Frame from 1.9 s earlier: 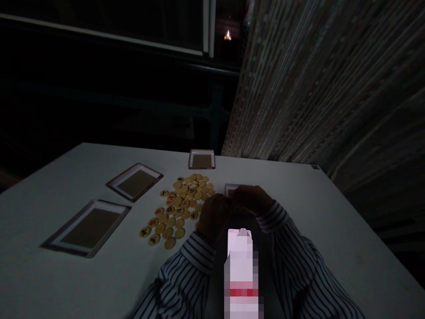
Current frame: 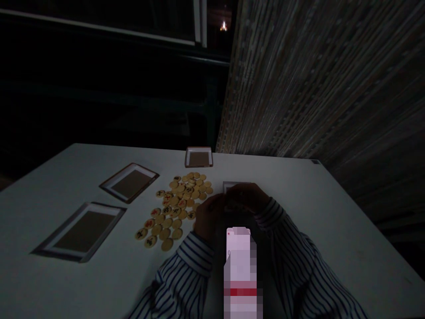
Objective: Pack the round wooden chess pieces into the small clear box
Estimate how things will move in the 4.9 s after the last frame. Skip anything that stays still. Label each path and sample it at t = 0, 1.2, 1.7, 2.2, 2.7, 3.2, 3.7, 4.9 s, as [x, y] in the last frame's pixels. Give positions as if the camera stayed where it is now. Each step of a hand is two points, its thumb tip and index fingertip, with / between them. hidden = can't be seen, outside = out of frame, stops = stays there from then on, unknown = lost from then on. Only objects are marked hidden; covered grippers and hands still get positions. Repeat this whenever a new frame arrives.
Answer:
left hand: [224, 200]/[224, 196] [223, 207]/[225, 203] [228, 209]/[230, 201] stops
right hand: [230, 197]/[226, 196] [228, 202]/[229, 202] [228, 203]/[228, 205] unknown

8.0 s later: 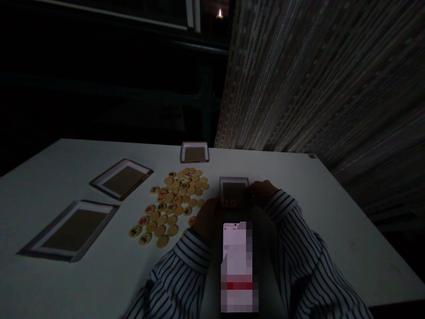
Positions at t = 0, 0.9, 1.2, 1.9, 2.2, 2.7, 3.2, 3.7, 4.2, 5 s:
left hand: [223, 208]/[223, 197] [219, 205]/[220, 202] [214, 209]/[214, 203] [169, 219]/[166, 208] [164, 223]/[162, 213] [150, 221]/[149, 211] [165, 215]/[164, 207] [169, 214]/[167, 206] [171, 213]/[169, 207] [167, 211]/[164, 202]
right hand: [250, 197]/[248, 199] [248, 187]/[244, 186] [246, 188]/[242, 185] [232, 195]/[232, 192] [225, 201]/[225, 197] [213, 205]/[210, 198] [191, 212]/[190, 206] [182, 217]/[179, 208] [184, 216]/[180, 206] [187, 213]/[179, 203]

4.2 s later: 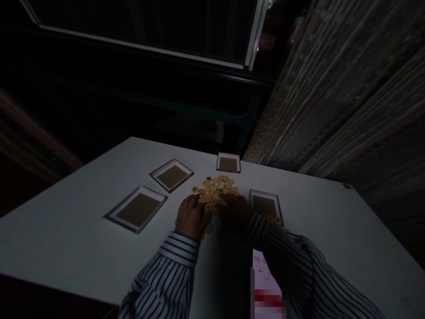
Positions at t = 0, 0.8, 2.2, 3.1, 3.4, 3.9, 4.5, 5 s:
round wooden chess piece: hidden [211, 203] [244, 209] [259, 206] [258, 203] [256, 202] [254, 202] hidden
left hand: [210, 211]/[207, 205] [212, 208]/[210, 199] [249, 214]/[242, 208] [257, 205]/[256, 205] [256, 203]/[255, 201] [252, 201]/[252, 199] [250, 205]/[250, 201] [257, 212]/[257, 208]
right hand: [220, 217]/[217, 207] [226, 214]/[219, 204] [250, 209]/[246, 209] [264, 207]/[258, 204] [262, 205]/[257, 201] [252, 207]/[250, 200] [256, 199]/[253, 194] [258, 203]/[259, 204]

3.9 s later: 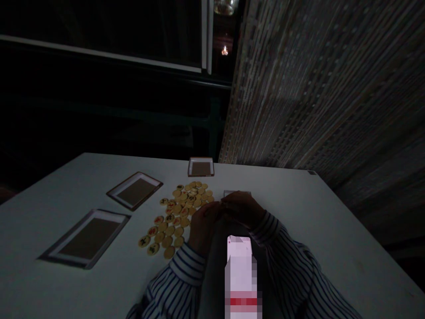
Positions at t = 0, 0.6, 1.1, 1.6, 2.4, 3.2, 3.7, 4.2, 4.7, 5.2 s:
left hand: [219, 205]/[221, 203] [220, 210]/[221, 204] [227, 216]/[229, 211] stops
right hand: [222, 211]/[221, 204] [226, 202]/[224, 197] [230, 205]/[232, 205] stops

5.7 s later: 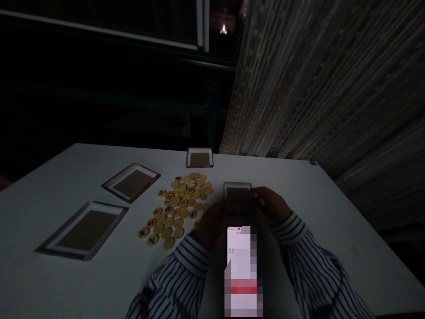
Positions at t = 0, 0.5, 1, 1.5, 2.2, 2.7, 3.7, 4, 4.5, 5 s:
left hand: [227, 209]/[229, 203] [227, 211]/[229, 205] [227, 211]/[230, 205] [227, 212]/[229, 206] [226, 211]/[228, 206] [226, 211]/[228, 206] [226, 211]/[229, 205] [225, 212]/[228, 207] [207, 223]/[210, 214] [158, 243]/[158, 230]
right hand: [255, 200]/[250, 191] [256, 212]/[252, 200] [255, 211]/[252, 202] [255, 212]/[251, 203] [256, 212]/[254, 202] [259, 211]/[255, 201] [260, 210]/[257, 202] [261, 208]/[258, 201] [257, 209]/[253, 203] [224, 217]/[221, 217]

